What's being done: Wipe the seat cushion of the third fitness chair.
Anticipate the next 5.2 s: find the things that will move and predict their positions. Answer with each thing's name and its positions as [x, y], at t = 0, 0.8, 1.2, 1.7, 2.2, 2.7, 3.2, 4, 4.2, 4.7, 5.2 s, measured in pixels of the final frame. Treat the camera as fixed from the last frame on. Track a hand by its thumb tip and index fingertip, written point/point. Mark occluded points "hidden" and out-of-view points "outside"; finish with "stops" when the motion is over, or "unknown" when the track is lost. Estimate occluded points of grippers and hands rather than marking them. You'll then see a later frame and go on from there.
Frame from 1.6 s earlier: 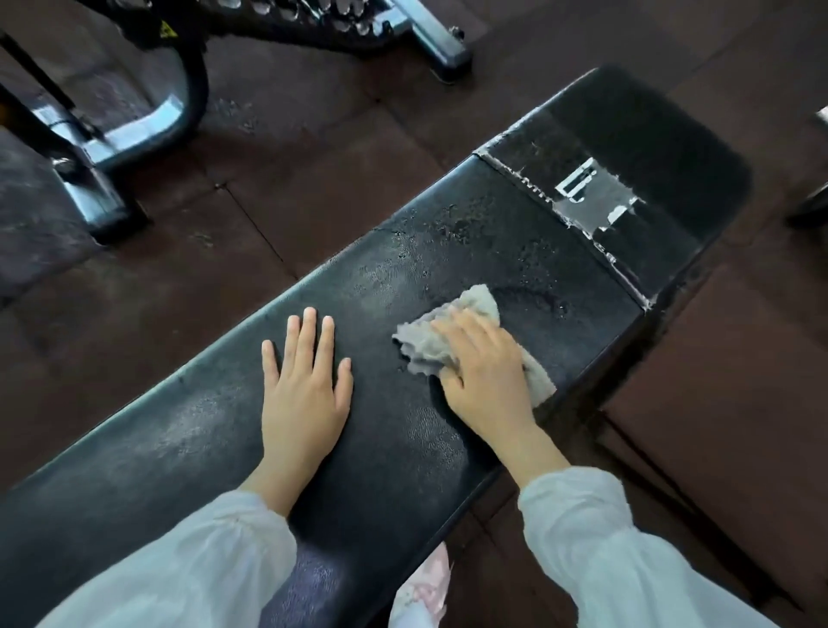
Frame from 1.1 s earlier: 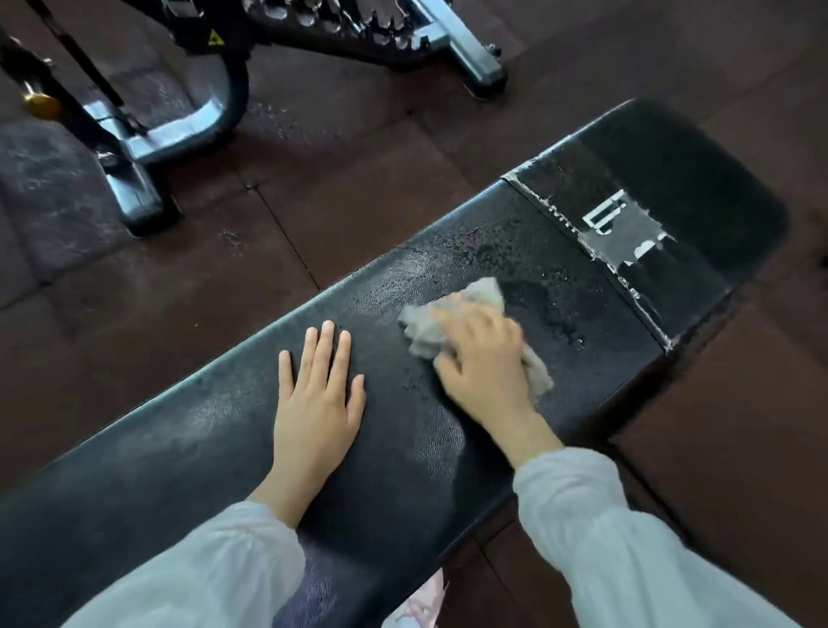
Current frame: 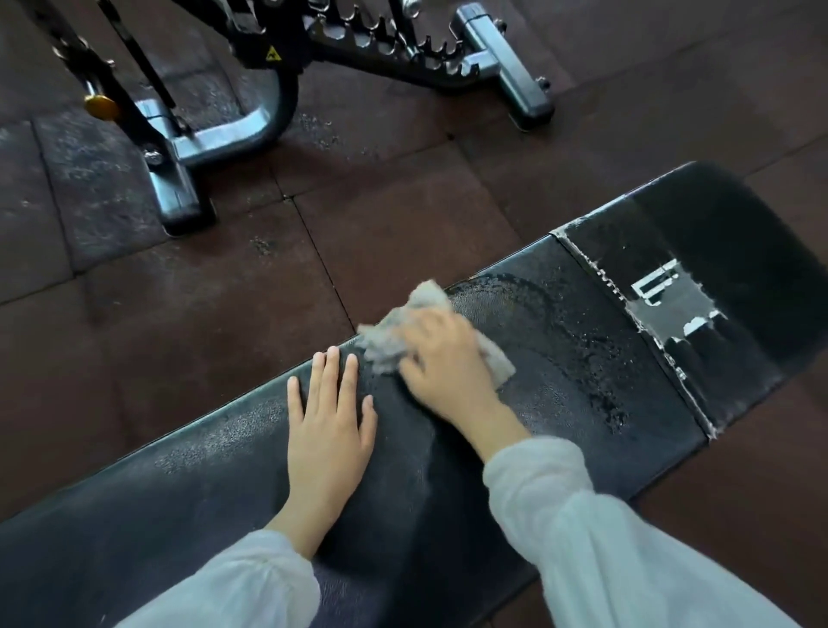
gray cleaning cloth: [431, 339] [475, 329] [411, 333] [513, 313] [570, 307] [583, 333] [657, 397] [592, 432] [629, 435] [751, 342] [723, 316]
left hand: [360, 395]/[342, 360] [362, 395]/[342, 364] [358, 395]/[330, 359] [459, 329]/[438, 301] [487, 327]/[462, 297] [486, 328]/[460, 296] [488, 327]/[460, 295] [525, 351]/[497, 312] [538, 344]/[513, 308] [620, 311]/[594, 278] [607, 304]/[588, 276]
right hand: [410, 353]/[402, 340] [457, 343]/[445, 316] [398, 348]/[381, 327] [501, 337]/[475, 314] [558, 326]/[538, 298] [565, 353]/[552, 317] [632, 392]/[646, 360] [573, 450]/[559, 405] [613, 445]/[601, 405] [733, 353]/[721, 318] [703, 322]/[681, 294]

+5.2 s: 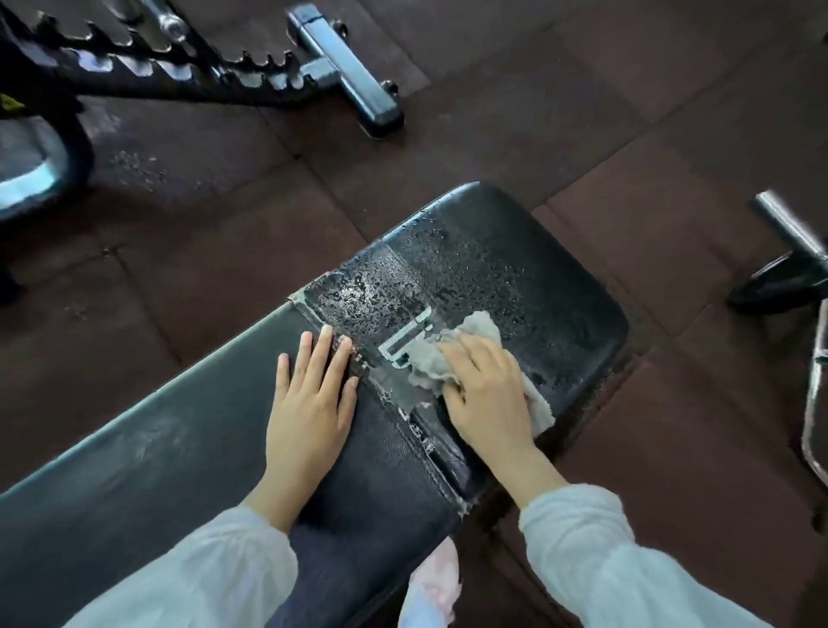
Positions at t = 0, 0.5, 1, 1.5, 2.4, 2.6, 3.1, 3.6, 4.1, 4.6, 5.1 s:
gray cleaning cloth: [475, 369] [425, 325] [351, 299] [353, 301] [446, 236] [443, 217] [485, 296] [505, 290] [486, 226] [531, 260] [611, 333]
left hand: [351, 376]/[341, 340] [350, 376]/[341, 340] [289, 326]/[271, 303] [293, 335]/[283, 311] [393, 291]/[369, 264] [395, 280]/[367, 263] [416, 276]/[400, 253] [428, 278]/[404, 259] [427, 280]/[403, 255] [446, 278]/[425, 250] [488, 281]/[448, 260]
right hand: [451, 381]/[438, 346] [402, 342]/[388, 317] [340, 322]/[318, 302] [345, 325]/[320, 310] [435, 251]/[414, 239] [430, 217]/[416, 209] [472, 317]/[455, 283] [500, 314]/[473, 287] [472, 236]/[455, 218] [518, 274]/[502, 255] [595, 330]/[596, 308]

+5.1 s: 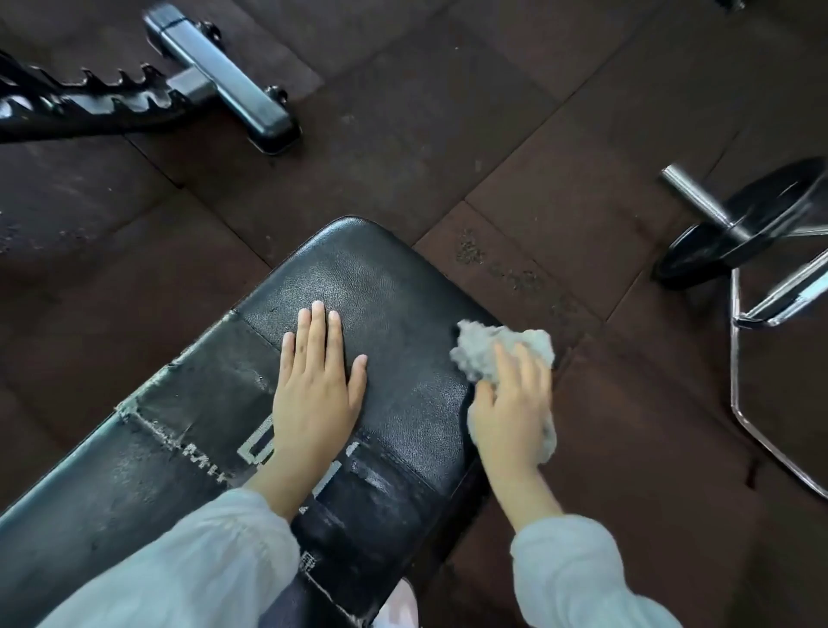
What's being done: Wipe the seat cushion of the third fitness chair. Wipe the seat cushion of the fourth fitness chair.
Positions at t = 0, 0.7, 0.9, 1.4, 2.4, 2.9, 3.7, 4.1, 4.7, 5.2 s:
gray cleaning cloth: [510, 375] [477, 378] [495, 335] [503, 369] outside hidden hidden hidden hidden hidden
right hand: [492, 377]/[495, 346] [478, 399]/[446, 367] [473, 336]/[463, 310] [491, 380]/[480, 345] outside unknown

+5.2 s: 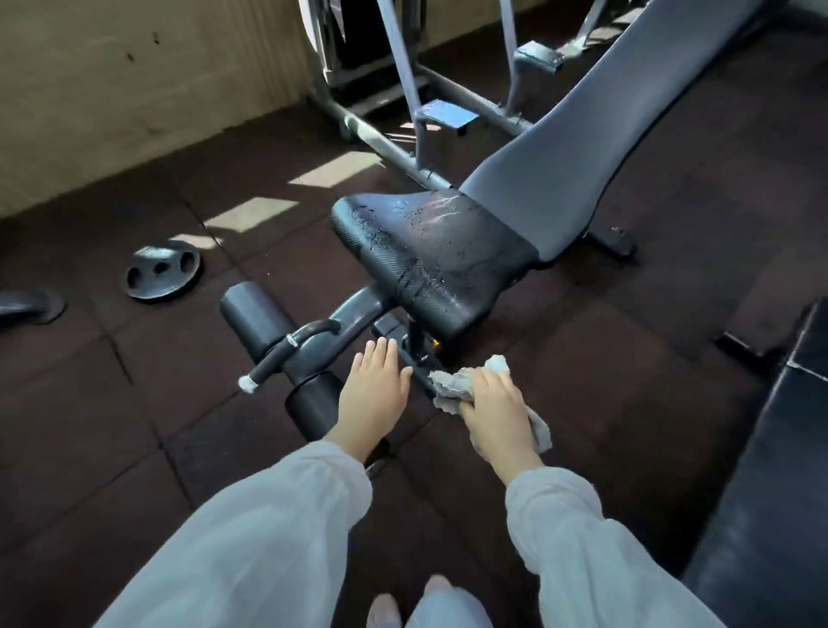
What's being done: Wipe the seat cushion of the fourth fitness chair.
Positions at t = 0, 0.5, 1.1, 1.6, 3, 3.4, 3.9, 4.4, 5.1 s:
gray cleaning cloth: [488, 398] [453, 314] [438, 294] [432, 303] [432, 280] [412, 265] [403, 268] [390, 252] [385, 235]
left hand: [406, 363]/[389, 331] [401, 276]/[388, 259] [386, 265]/[385, 261] [385, 264]/[384, 258] [376, 233]/[367, 233] [371, 227]/[359, 218] [363, 226]/[360, 227] [337, 217]/[331, 211] [338, 212]/[335, 203]
right hand: [463, 404]/[465, 383] [437, 336]/[437, 312] [427, 304]/[418, 285] [417, 308]/[408, 296] [426, 292]/[409, 275] [407, 276]/[389, 262] [391, 275]/[379, 276] [378, 260]/[366, 258] [375, 249]/[362, 232]

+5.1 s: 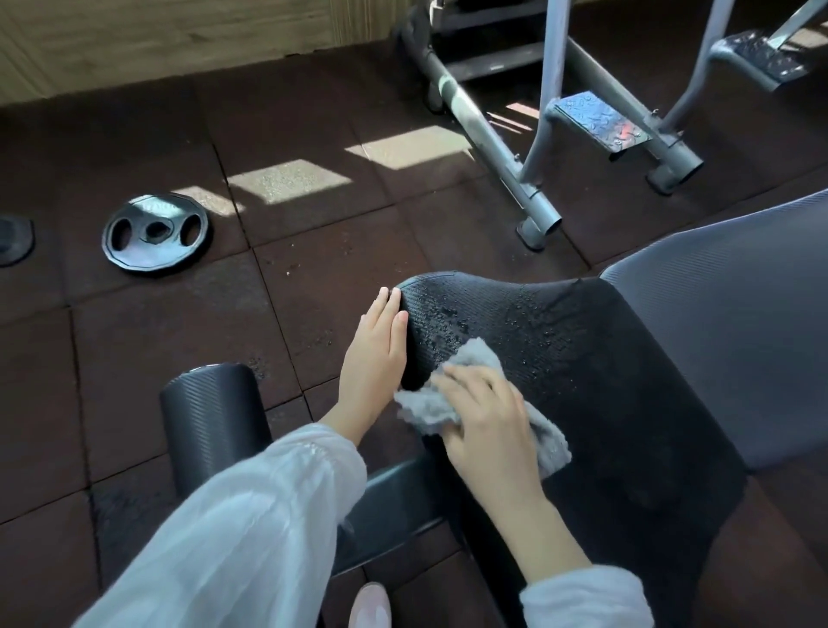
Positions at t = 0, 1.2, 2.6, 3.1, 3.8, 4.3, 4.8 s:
gray cleaning cloth: [479, 401] [487, 336] [540, 333] [547, 385] [644, 480] [686, 514] [668, 476]
left hand: [396, 310]/[397, 283] [398, 311]/[398, 284] [460, 307]/[436, 274] [452, 303]/[433, 269] [487, 324]/[460, 293] stops
right hand: [450, 425]/[432, 380] [469, 338]/[451, 314] [526, 340]/[512, 313] [536, 397]/[513, 369] [627, 474]/[612, 439] [680, 513]/[654, 476] [658, 470]/[629, 441]

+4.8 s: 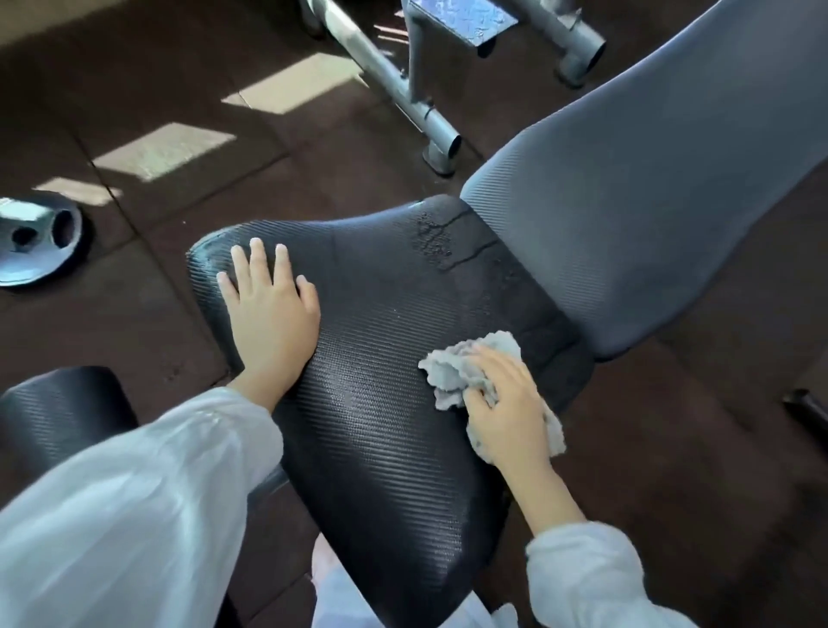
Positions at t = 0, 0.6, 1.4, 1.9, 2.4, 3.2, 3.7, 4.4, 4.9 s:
gray cleaning cloth: [489, 385] [372, 261] [468, 236] [476, 239] [514, 277] [507, 260] [515, 260] [514, 359] [544, 342]
left hand: [296, 275]/[273, 246] [302, 275]/[276, 250] [339, 234]/[308, 214] [337, 247]/[311, 237] [334, 238]/[311, 208] [434, 253]/[420, 223] [437, 255]/[417, 232] [466, 265]/[456, 231] [467, 272]/[457, 237]
right hand: [473, 381]/[460, 358] [354, 267]/[337, 246] [450, 234]/[443, 218] [462, 240]/[453, 220] [498, 272]/[487, 260] [490, 255]/[480, 242] [502, 240]/[487, 245] [504, 369]/[482, 344] [532, 347]/[512, 333]

